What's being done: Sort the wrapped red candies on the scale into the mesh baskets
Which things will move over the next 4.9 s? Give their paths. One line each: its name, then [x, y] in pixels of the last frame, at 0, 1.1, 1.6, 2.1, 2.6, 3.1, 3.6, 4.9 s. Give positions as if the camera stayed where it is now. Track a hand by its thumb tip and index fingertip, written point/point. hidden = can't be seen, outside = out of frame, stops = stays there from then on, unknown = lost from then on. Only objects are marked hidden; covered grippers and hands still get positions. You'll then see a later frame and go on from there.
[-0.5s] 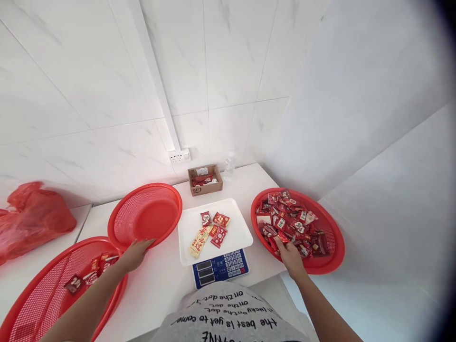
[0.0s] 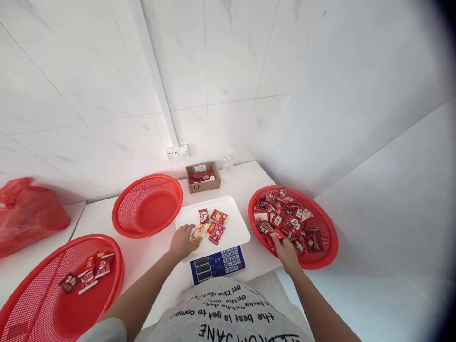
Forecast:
long yellow snack packet: [197, 235] [153, 196] stops
small orange candy: [211, 228] hidden hidden hidden [138, 221] stops
red candy with white flower pattern: [217, 234] [217, 231] [188, 226] [159, 221] stops
dark red candy with white label: [204, 216] [204, 216] [204, 216] [204, 216] [200, 212] [160, 203] stops
red and gold candy: [219, 217] [219, 217] [219, 217] [219, 217] [219, 217] [219, 217] [177, 204] [146, 212]
left hand: [196, 236]/[195, 227] [222, 232]/[211, 213] [208, 228]/[208, 226] unknown
right hand: [271, 233]/[273, 243] [271, 233]/[271, 242] [271, 233]/[272, 243] [271, 233]/[273, 244] [271, 234]/[273, 244] [271, 233]/[272, 242] [272, 231]/[272, 230] [289, 232]/[289, 231]

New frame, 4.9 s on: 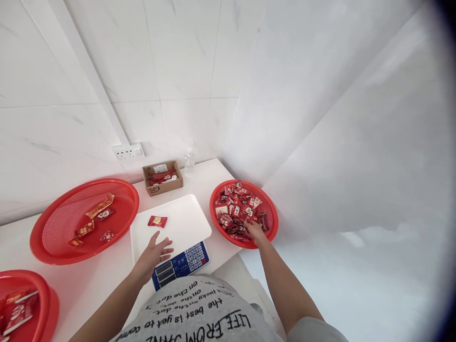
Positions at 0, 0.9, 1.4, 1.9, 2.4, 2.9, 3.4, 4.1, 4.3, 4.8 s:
maroon candy with white lettering: hidden hidden hidden hidden hidden hidden [195, 230] [170, 239] stops
small orange-red candy: hidden hidden hidden hidden hidden hidden [193, 215] [178, 225] [178, 225] [184, 221]
left hand: [169, 236]/[159, 232] [176, 248]/[173, 244] [179, 247]/[176, 245] [175, 249]/[174, 248] [177, 251]/[176, 249] [178, 252]/[177, 250] [174, 255]/[174, 252] [178, 259]/[180, 243] [178, 242]/[180, 233] [182, 223]/[184, 222]
right hand: [244, 220]/[244, 219] [239, 209]/[241, 210] [249, 216]/[244, 209] [237, 217]/[249, 210] unknown

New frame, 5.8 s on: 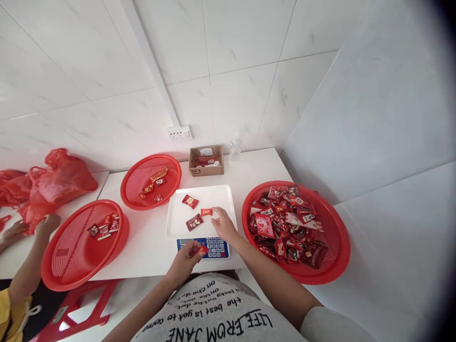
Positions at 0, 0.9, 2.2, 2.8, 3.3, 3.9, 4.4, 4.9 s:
small orange-red candy: [202, 250] [206, 211] [224, 252] [223, 243] [226, 244] [184, 242] [174, 238] [183, 236]
small orange-red candy: [207, 212] [209, 219] [209, 219] [209, 219] [209, 219] [209, 219] [202, 220] [200, 218]
dark red and black candy: hidden hidden hidden hidden [307, 230] [214, 210] [201, 203] [201, 203]
left hand: [205, 250]/[202, 252] [205, 214]/[207, 210] [233, 254]/[225, 266] [230, 241]/[231, 252] [231, 241]/[233, 250] [191, 244]/[190, 250] [178, 239]/[181, 244] [187, 237]/[191, 242]
right hand: [210, 219]/[209, 209] [220, 269]/[219, 263] [247, 248]/[242, 245] [296, 235]/[293, 228] [302, 232]/[297, 229] [218, 215]/[215, 206] [208, 219]/[205, 212] [298, 250]/[302, 239]

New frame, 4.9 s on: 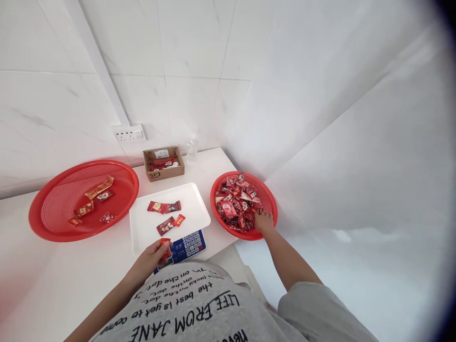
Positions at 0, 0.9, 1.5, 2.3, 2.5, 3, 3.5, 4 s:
small orange-red candy: [165, 243] [166, 244] [157, 245] [178, 233] [185, 229] [188, 232] stops
large maroon and cream snack packet: hidden [216, 207] [162, 218] [160, 217] [161, 218] [164, 218] [162, 216] [154, 220]
left hand: [171, 241]/[173, 248] [173, 241]/[172, 250] [164, 242]/[166, 250] [169, 237]/[170, 230] [165, 237]/[167, 223] [169, 228]/[168, 214] [166, 222]/[162, 214] [169, 233]/[170, 224]
right hand: [254, 221]/[254, 212] [220, 208]/[218, 196] [173, 223]/[170, 213] [180, 228]/[182, 232] [187, 223]/[189, 228] [190, 227]/[192, 232] [191, 229]/[194, 235] [189, 230]/[192, 235]

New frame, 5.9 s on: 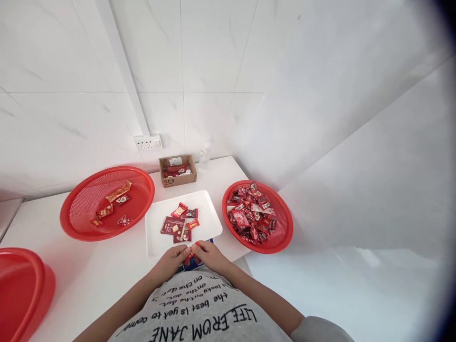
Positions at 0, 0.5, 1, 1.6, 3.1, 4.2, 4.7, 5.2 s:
small orange-red candy: [190, 250] [192, 246] [200, 240] [218, 240] [179, 249] [197, 234] hidden hidden
large maroon and cream snack packet: [173, 226] [173, 226] [173, 226] [173, 226] [173, 226] [168, 223] [188, 243] [192, 250]
left hand: [192, 247]/[190, 260] [197, 246]/[197, 255] [200, 240]/[199, 245] [219, 242]/[218, 248] [184, 253]/[186, 249] [166, 227]/[170, 222] [189, 239]/[193, 234] [196, 243]/[198, 244]
right hand: [191, 245]/[196, 256] [194, 239]/[200, 252] [201, 245]/[201, 251] [218, 244]/[223, 251] [183, 253]/[185, 261] [199, 234]/[200, 228] [193, 238]/[191, 240] [195, 241]/[198, 245]

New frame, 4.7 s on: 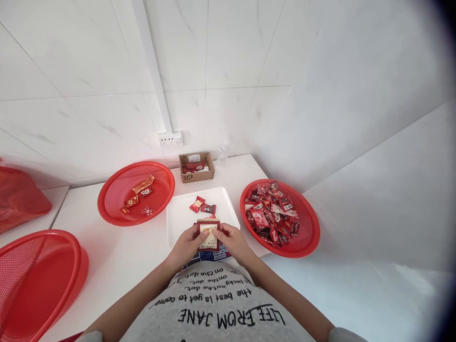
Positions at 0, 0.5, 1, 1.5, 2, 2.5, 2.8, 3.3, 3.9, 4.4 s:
large maroon and cream snack packet: [208, 235] [212, 242] [206, 227] [210, 235] [215, 235] [211, 239] [207, 249] [207, 258] [208, 254] [208, 242]
left hand: [210, 231]/[213, 227] [217, 236]/[218, 237] [205, 221]/[212, 218] [210, 229]/[215, 227] [214, 234]/[217, 232] [211, 240]/[216, 236] [209, 253]/[213, 248] [209, 263]/[217, 253] [204, 264]/[211, 255] [204, 252]/[212, 250]
right hand: [213, 230]/[211, 232] [215, 234]/[217, 238] [212, 233]/[210, 238] [220, 231]/[218, 237] [215, 233]/[209, 229] [211, 244]/[206, 246] [207, 255]/[202, 254] [211, 263]/[208, 269] [211, 260]/[210, 268] [207, 253]/[203, 250]

